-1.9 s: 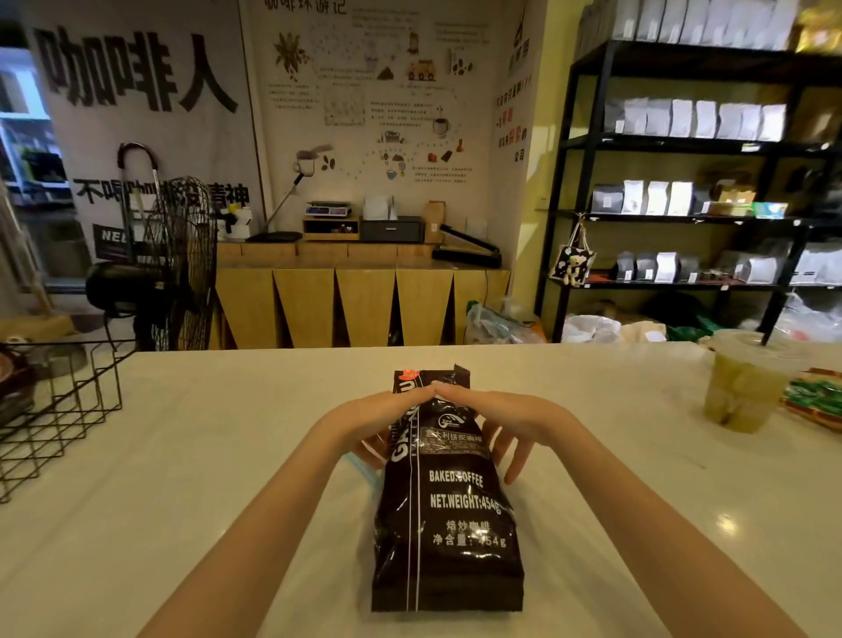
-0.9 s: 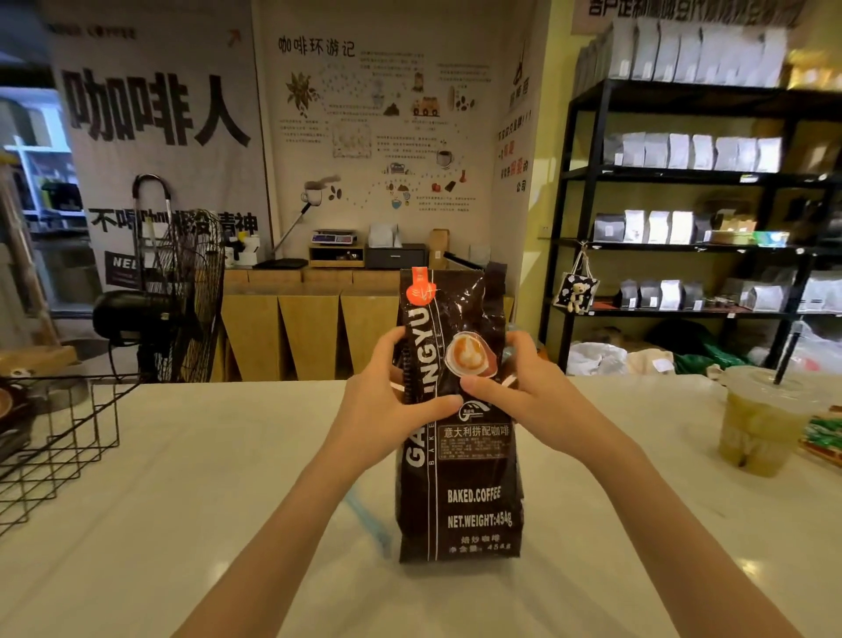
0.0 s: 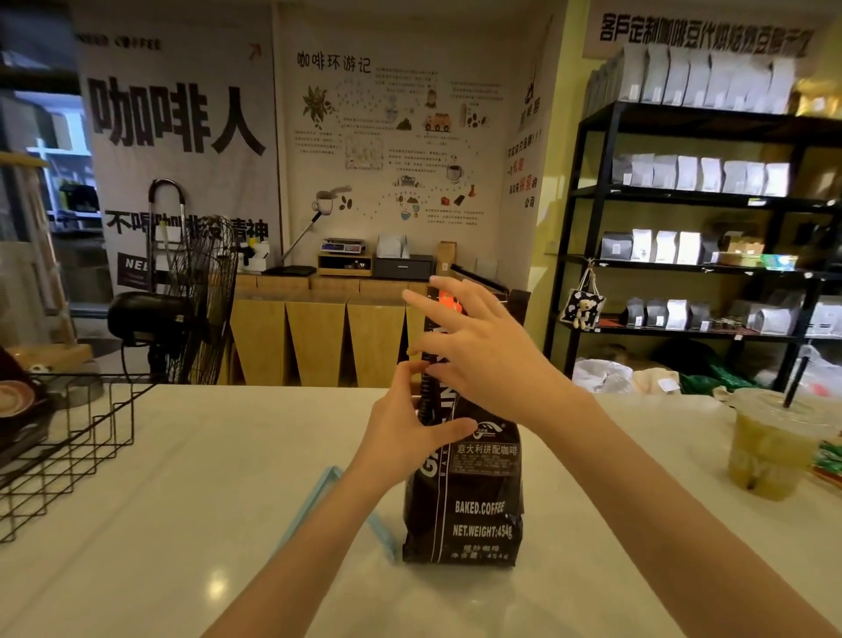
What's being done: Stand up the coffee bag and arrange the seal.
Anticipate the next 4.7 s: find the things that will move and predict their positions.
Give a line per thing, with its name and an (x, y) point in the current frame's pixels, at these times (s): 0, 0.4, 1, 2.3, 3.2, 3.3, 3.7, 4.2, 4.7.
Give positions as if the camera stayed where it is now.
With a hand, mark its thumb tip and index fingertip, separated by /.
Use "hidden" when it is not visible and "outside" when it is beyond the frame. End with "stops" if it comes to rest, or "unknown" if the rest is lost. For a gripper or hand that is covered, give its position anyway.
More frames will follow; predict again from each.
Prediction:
left hand: (480, 415)/(436, 356) (475, 413)/(434, 370) (453, 421)/(436, 399) (426, 421)/(435, 407) (442, 394)/(441, 375) (462, 398)/(444, 370) (453, 394)/(452, 385) (439, 388)/(447, 381) (475, 343)/(423, 301)
right hand: (426, 367)/(411, 347) (427, 358)/(418, 349) (426, 351)/(427, 346) (405, 330)/(404, 321) (413, 328)/(441, 325) (391, 330)/(437, 327) (394, 312)/(433, 308) (468, 275)/(503, 219) (471, 422)/(471, 392)

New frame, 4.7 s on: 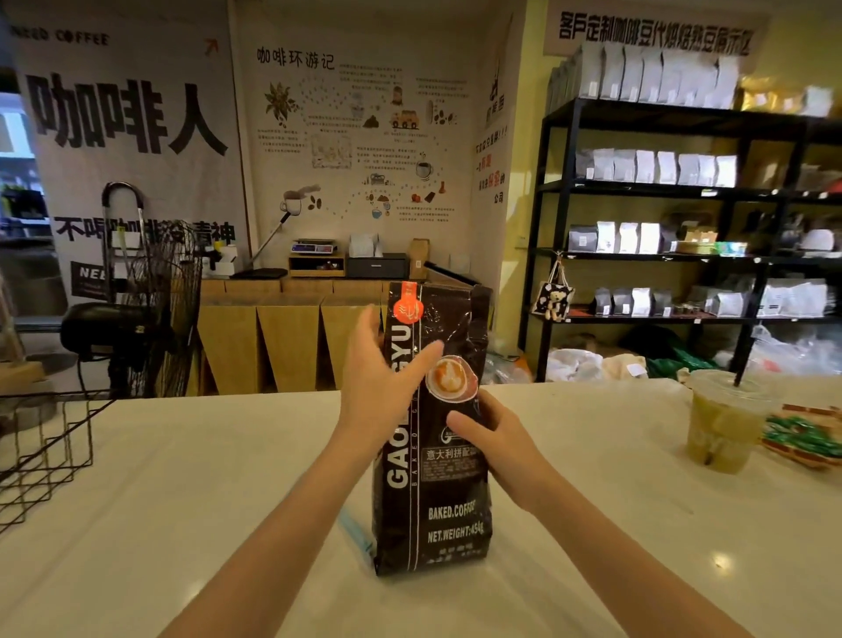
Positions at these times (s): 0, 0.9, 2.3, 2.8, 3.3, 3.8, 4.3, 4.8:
dark brown coffee bag: (433, 428) (429, 432) (426, 440) (419, 438) (432, 435) (437, 439) stops
left hand: (441, 341)/(389, 301) (491, 268)/(463, 296) (520, 260)/(486, 290) (495, 248)/(460, 280) (513, 252)/(477, 278) (508, 253)/(487, 247) (428, 381)/(422, 366) (423, 374)/(418, 353)
right hand: (441, 419)/(441, 390) (438, 415)/(444, 390) (469, 413)/(444, 409) (463, 411)/(436, 417) (467, 402)/(450, 399) (465, 388)/(455, 371) (462, 385)/(450, 374) (454, 352)/(453, 345)

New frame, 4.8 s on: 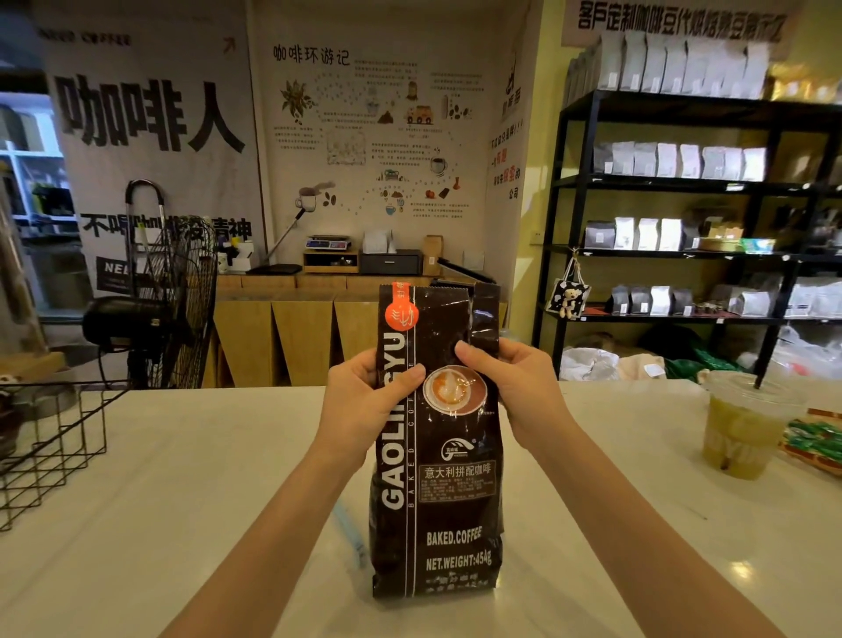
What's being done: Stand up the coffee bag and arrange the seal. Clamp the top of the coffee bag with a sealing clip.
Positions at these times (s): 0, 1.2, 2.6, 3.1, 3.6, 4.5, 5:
dark brown coffee bag: (438, 442) (436, 460) (436, 463) (436, 464) stops
light blue sealing clip: (347, 529) (347, 529) (312, 513) (321, 390) (343, 379) (435, 359) (440, 363)
left hand: (424, 370)/(419, 349) (410, 356)/(417, 350) (315, 476)/(335, 463) (284, 391)/(297, 392) (301, 378)/(322, 373) (408, 363)/(407, 344) (413, 362)/(414, 338)
right hand: (456, 349)/(455, 342) (466, 355)/(463, 344) (459, 349)/(452, 350) (461, 349)/(452, 350) (462, 351)/(454, 350) (495, 326)/(455, 349) (474, 350)/(464, 318)

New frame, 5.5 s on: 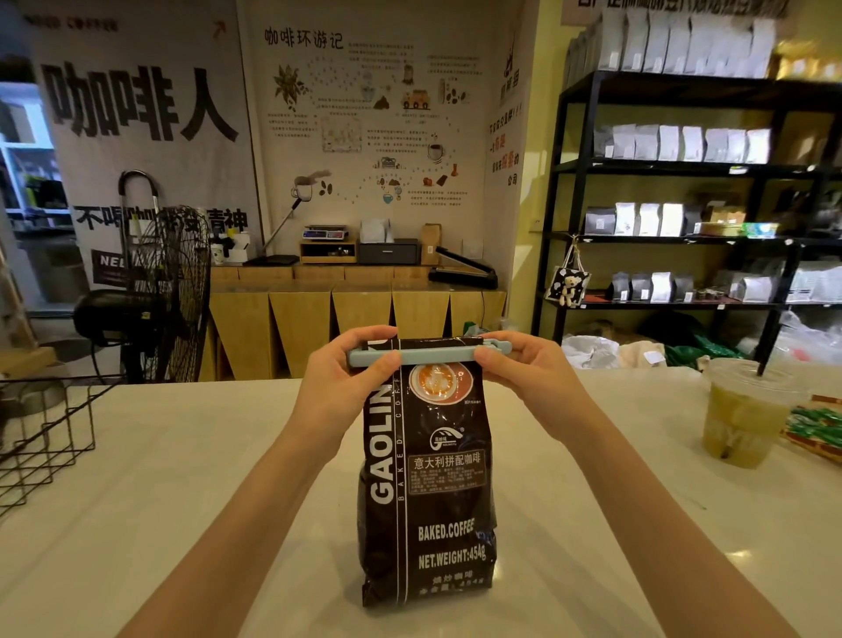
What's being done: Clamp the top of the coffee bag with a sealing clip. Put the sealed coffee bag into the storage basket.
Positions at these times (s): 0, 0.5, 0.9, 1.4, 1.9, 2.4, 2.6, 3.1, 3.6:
dark brown coffee bag: (428, 464) (429, 465) (427, 467) (426, 470) (423, 470) (419, 468) (399, 457) (101, 384) outside
light blue sealing clip: (430, 354) (436, 351) (430, 353) (436, 356) (426, 357) (420, 354) (389, 345) (74, 262) outside
left hand: (399, 355)/(400, 329) (480, 346)/(478, 316) (476, 341)/(472, 329) (480, 352)/(479, 333) (469, 347)/(468, 326) (419, 433)/(377, 393) (389, 436)/(364, 396) (99, 363)/(35, 325) outside
right hand: (475, 351)/(468, 345) (482, 352)/(472, 341) (488, 350)/(472, 338) (490, 358)/(477, 345) (481, 355)/(471, 342) (472, 349)/(461, 343) (439, 340)/(429, 334) (133, 364)/(157, 345) outside

